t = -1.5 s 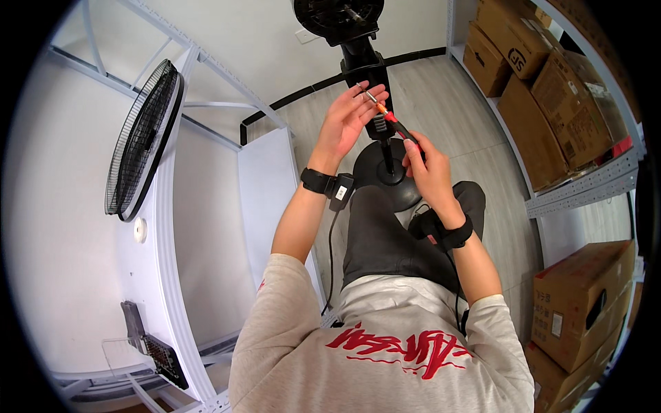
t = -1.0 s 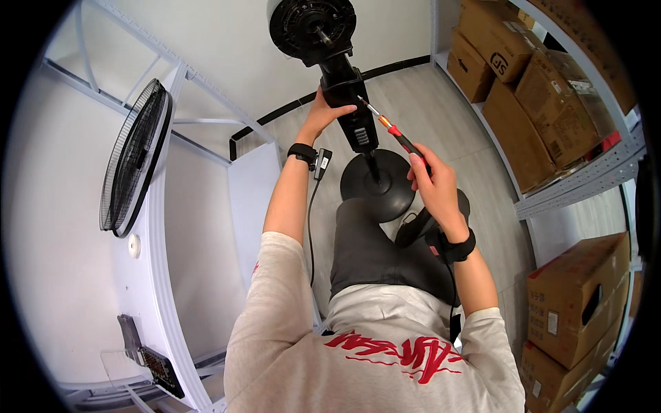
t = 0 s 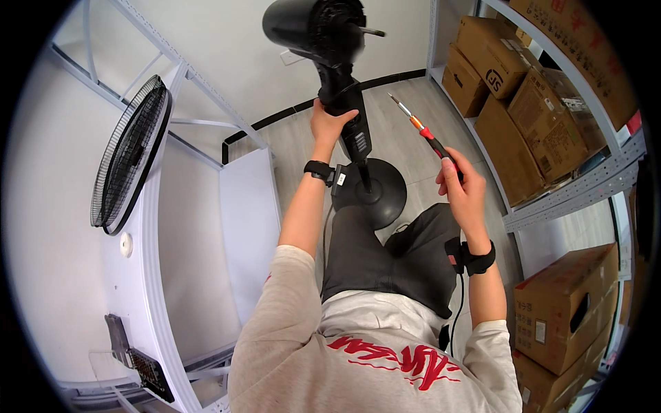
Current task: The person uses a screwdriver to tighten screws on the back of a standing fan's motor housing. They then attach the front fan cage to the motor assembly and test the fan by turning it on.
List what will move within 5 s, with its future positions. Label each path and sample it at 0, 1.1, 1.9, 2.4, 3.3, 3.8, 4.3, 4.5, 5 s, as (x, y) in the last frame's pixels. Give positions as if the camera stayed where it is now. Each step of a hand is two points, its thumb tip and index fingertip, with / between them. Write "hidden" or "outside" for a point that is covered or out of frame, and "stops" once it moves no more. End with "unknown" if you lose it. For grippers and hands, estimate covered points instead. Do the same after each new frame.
red and black screwdriver: (427, 134) (395, 63) (387, 52) (394, 49) (397, 50) (394, 54) (400, 49) (392, 47) (392, 53)
black standing fan body: (347, 108) (360, 109) (359, 112) (359, 113) (361, 114) (355, 114) (357, 116) (352, 116) (351, 120)
left hand: (358, 111)/(331, 98) (338, 41)/outside (347, 41)/(350, 18) (348, 36)/(352, 26) (358, 39)/(364, 27) (353, 40)/(359, 30) (361, 42)/(366, 27) (357, 40)/(364, 30) (359, 46)/(367, 35)
right hand: (446, 161)/(442, 152) (415, 87)/(419, 79) (401, 61)/(408, 59) (417, 62)/(433, 60) (417, 63)/(432, 50) (420, 63)/(430, 55) (426, 67)/(441, 58) (426, 68)/(440, 63) (422, 69)/(435, 65)

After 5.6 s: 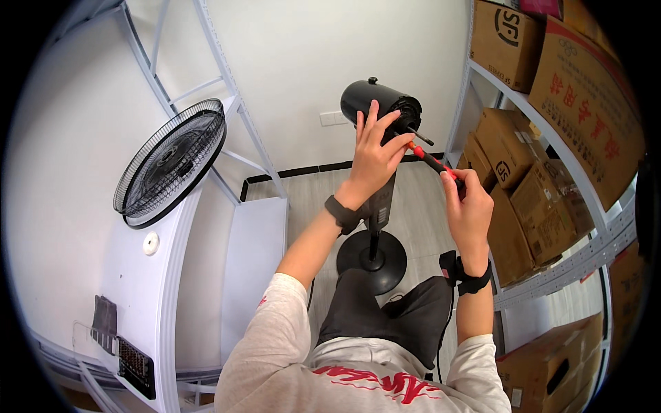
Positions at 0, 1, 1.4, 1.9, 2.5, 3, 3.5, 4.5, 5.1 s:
red and black screwdriver: (428, 159) (430, 159) (428, 157) (427, 161) (430, 160) (431, 156) (424, 158) (464, 159) (435, 170)
black standing fan body: (380, 200) (382, 197) (381, 196) (380, 179) (380, 179) (380, 179) (386, 189) (396, 187) (392, 190)
left hand: (405, 146)/(412, 137) (405, 146)/(411, 138) (403, 147)/(408, 139) (356, 409)/(375, 407) (413, 304)/(420, 304) (400, 223)/(409, 218) (394, 141)/(385, 95) (392, 142)/(371, 97) (395, 147)/(358, 114)
right hand: (445, 176)/(454, 176) (441, 177)/(452, 173) (443, 175)/(454, 173) (440, 181)/(453, 175) (444, 179)/(455, 171) (443, 174)/(453, 167) (435, 175)/(447, 170) (475, 182)/(481, 174) (444, 186)/(450, 175)

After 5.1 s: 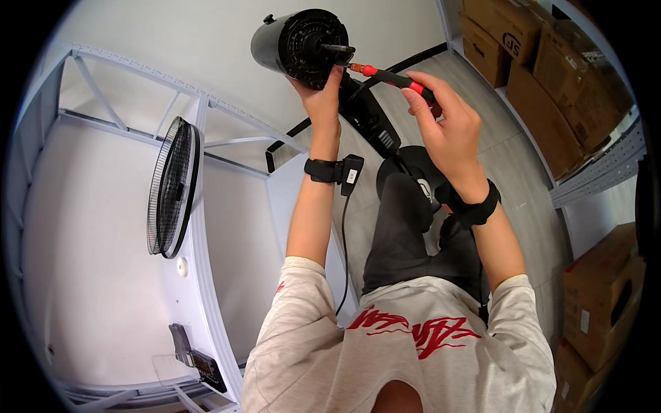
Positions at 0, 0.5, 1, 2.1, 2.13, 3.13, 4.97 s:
red and black screwdriver: (385, 76) (383, 75) (376, 82) (376, 71) (376, 71) (395, 50) (381, 48)
right hand: (408, 92)/(412, 74) (404, 93)/(407, 76) (407, 106)/(396, 91) (407, 90)/(403, 68) (403, 89)/(401, 68) (411, 71)/(416, 52) (403, 66)/(403, 48)

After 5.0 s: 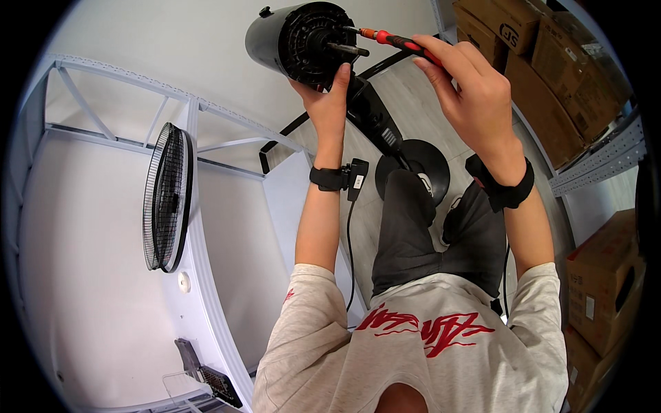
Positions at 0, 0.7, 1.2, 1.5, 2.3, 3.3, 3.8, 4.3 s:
red and black screwdriver: (398, 41) (394, 38) (400, 37) (400, 39) (393, 53) (404, 37) (370, 41) (372, 42)
right hand: (422, 62)/(422, 43) (422, 53)/(411, 33) (423, 52)/(419, 28) (424, 57)/(423, 37) (428, 77)/(410, 57) (420, 56)/(426, 36) (397, 60)/(394, 38) (400, 62)/(397, 39)

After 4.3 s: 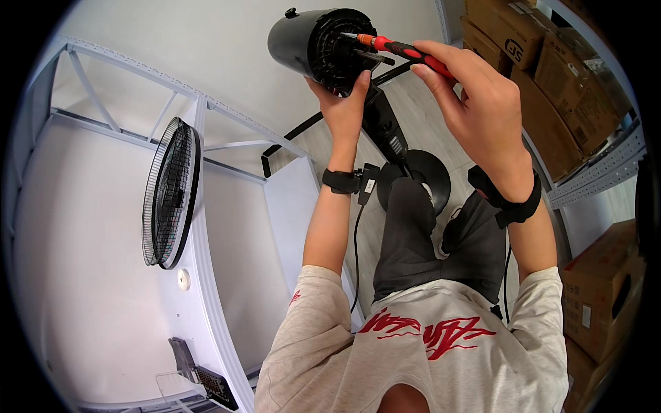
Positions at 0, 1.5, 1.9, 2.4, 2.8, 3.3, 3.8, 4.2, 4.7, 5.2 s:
red and black screwdriver: (399, 50) (398, 46) (398, 45) (400, 45) (396, 45) (412, 37) (392, 86) (392, 84) (391, 83) (394, 87)
right hand: (423, 70)/(422, 49) (408, 63)/(429, 48) (403, 61)/(411, 34) (404, 61)/(413, 39) (401, 62)/(412, 39) (424, 56)/(426, 32) (407, 104)/(413, 85) (410, 104)/(410, 85) (420, 104)/(409, 87) (418, 108)/(411, 90)

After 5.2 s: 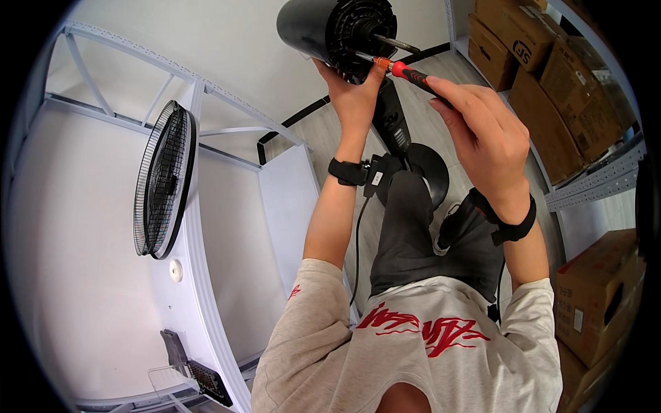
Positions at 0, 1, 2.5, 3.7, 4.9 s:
red and black screwdriver: (415, 77) (412, 78) (427, 41) (425, 41) (433, 82)
left hand: (387, 65)/(314, 48) (382, 65)/(313, 48) (382, 63)/(314, 47) (384, 64)/(315, 48) (377, 62)/(328, 43)
right hand: (438, 102)/(434, 81) (420, 101)/(437, 74) (446, 65)/(462, 48) (444, 67)/(460, 53) (448, 102)/(461, 94)

